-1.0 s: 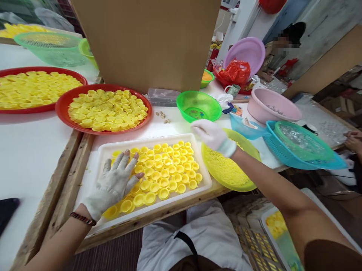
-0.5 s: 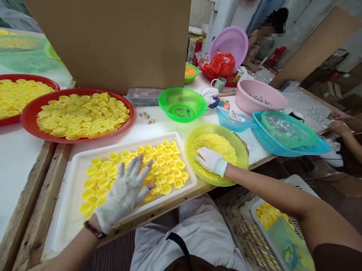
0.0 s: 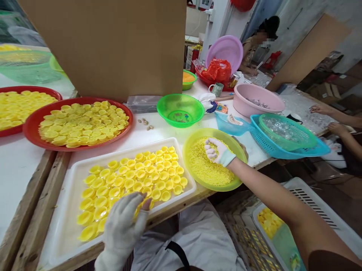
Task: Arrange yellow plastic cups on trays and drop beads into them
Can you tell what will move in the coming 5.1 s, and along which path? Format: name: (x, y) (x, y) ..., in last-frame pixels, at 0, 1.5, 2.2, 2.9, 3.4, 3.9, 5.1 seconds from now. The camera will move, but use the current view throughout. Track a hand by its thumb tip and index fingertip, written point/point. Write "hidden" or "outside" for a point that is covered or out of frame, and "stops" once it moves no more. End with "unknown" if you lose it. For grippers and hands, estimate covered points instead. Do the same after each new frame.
handful of small yellow beads: (213, 148) (160, 134) (167, 149) (154, 145) (168, 155) (154, 153) (179, 141)
left hand: (149, 203)/(148, 196) (148, 130)/(158, 136) (153, 141)/(163, 148) (139, 141)/(147, 147) (151, 147)/(158, 153) (139, 144)/(148, 150) (136, 141)/(145, 144)
right hand: (209, 139)/(210, 143) (159, 119)/(160, 128) (166, 134)/(167, 144) (151, 130)/(151, 140) (166, 146)/(165, 155) (151, 147)/(152, 152) (172, 127)/(175, 137)

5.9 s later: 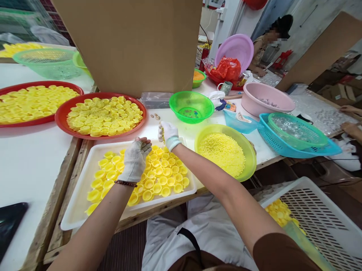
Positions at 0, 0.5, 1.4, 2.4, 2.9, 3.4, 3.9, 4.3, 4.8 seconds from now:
handful of small yellow beads: (162, 132) (144, 132) (152, 136) (172, 148) (216, 143) (213, 150) (184, 139) (179, 136) (169, 142)
left hand: (138, 138)/(146, 140) (128, 136)/(136, 139) (131, 142)/(139, 145) (145, 146)/(152, 148) (156, 164)/(159, 162) (166, 151)/(168, 151) (174, 131)/(181, 138) (158, 130)/(166, 137) (146, 140)/(155, 144)
right hand: (160, 121)/(161, 127) (142, 122)/(143, 127) (148, 126)/(151, 132) (166, 141)/(168, 146) (211, 141)/(209, 140) (207, 143)/(211, 149) (182, 122)/(183, 135) (177, 120)/(178, 131) (165, 128)/(168, 137)

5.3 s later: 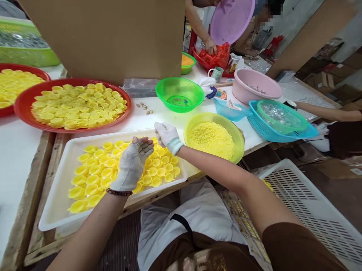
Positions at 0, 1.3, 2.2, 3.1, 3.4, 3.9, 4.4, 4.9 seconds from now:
handful of small yellow beads: (159, 136) (168, 160) (150, 153) (204, 141) (176, 154) (166, 154) (157, 163) (145, 164)
left hand: (136, 135)/(147, 140) (131, 159)/(141, 156) (126, 160)/(139, 157) (145, 158)/(151, 157) (149, 147)/(158, 148) (141, 153)/(150, 153) (118, 159)/(129, 157) (116, 157)/(127, 156)
right hand: (153, 122)/(157, 131) (162, 147)/(164, 155) (145, 143)/(148, 150) (198, 133)/(203, 140) (168, 136)/(173, 148) (161, 138)/(164, 149) (151, 150)/(156, 160) (138, 151)/(143, 162)

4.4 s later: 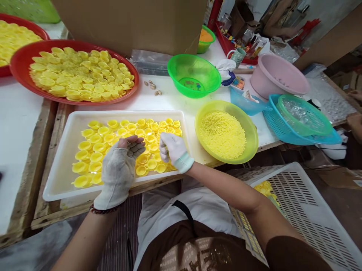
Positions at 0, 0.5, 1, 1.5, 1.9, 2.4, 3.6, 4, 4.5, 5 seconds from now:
handful of small yellow beads: (165, 149) (152, 148) (146, 129) (211, 125) (212, 133) (146, 122) (107, 106) (125, 119) (211, 140) (213, 122)
left hand: (123, 139)/(136, 139) (121, 136)/(134, 136) (112, 122)/(126, 123) (117, 148)/(125, 145) (117, 138)/(125, 136) (120, 105)/(133, 113) (77, 98)/(99, 108) (95, 113)/(115, 119) (104, 152)/(111, 147) (102, 139)/(115, 136)
right hand: (160, 133)/(164, 145) (145, 133)/(150, 145) (140, 116)/(142, 125) (206, 122)/(208, 122) (207, 124)/(212, 131) (142, 108)/(145, 117) (97, 88)/(103, 101) (114, 106)/(124, 114) (208, 138)/(211, 140) (203, 110)/(207, 120)

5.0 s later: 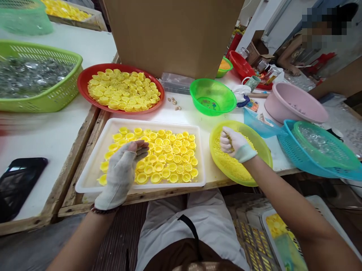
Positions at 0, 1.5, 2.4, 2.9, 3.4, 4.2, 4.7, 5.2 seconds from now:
handful of small yellow beads: (228, 140) (175, 125) (220, 144) (170, 164) (161, 159) (147, 166) (151, 142) (221, 156)
left hand: (136, 143)/(144, 142) (130, 148)/(135, 144) (140, 151)/(148, 148) (127, 159)/(132, 152) (125, 159)/(131, 152) (121, 159)/(129, 152) (122, 159)/(129, 152) (125, 160)/(124, 153)
right hand: (220, 128)/(223, 137) (172, 110)/(176, 118) (211, 129)/(212, 140) (164, 150)/(167, 160) (155, 144)/(157, 154) (141, 155)/(143, 162) (144, 121)/(154, 135) (218, 157)/(220, 157)

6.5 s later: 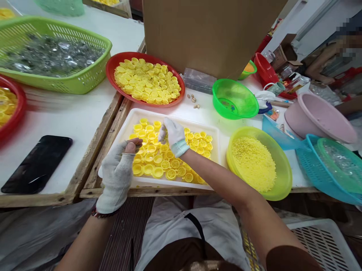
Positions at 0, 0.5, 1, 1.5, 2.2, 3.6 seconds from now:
handful of small yellow beads: (165, 132) (152, 126) (161, 119) (247, 154) (228, 135) (184, 122)
left hand: (134, 145)/(140, 141) (130, 145)/(138, 141) (131, 145)/(136, 141) (115, 144)/(114, 134) (150, 121)/(153, 118) (136, 121)/(143, 120)
right hand: (163, 117)/(163, 128) (149, 112)/(150, 124) (157, 103)/(161, 113) (242, 153)/(243, 153) (223, 118)/(225, 129) (181, 108)/(186, 122)

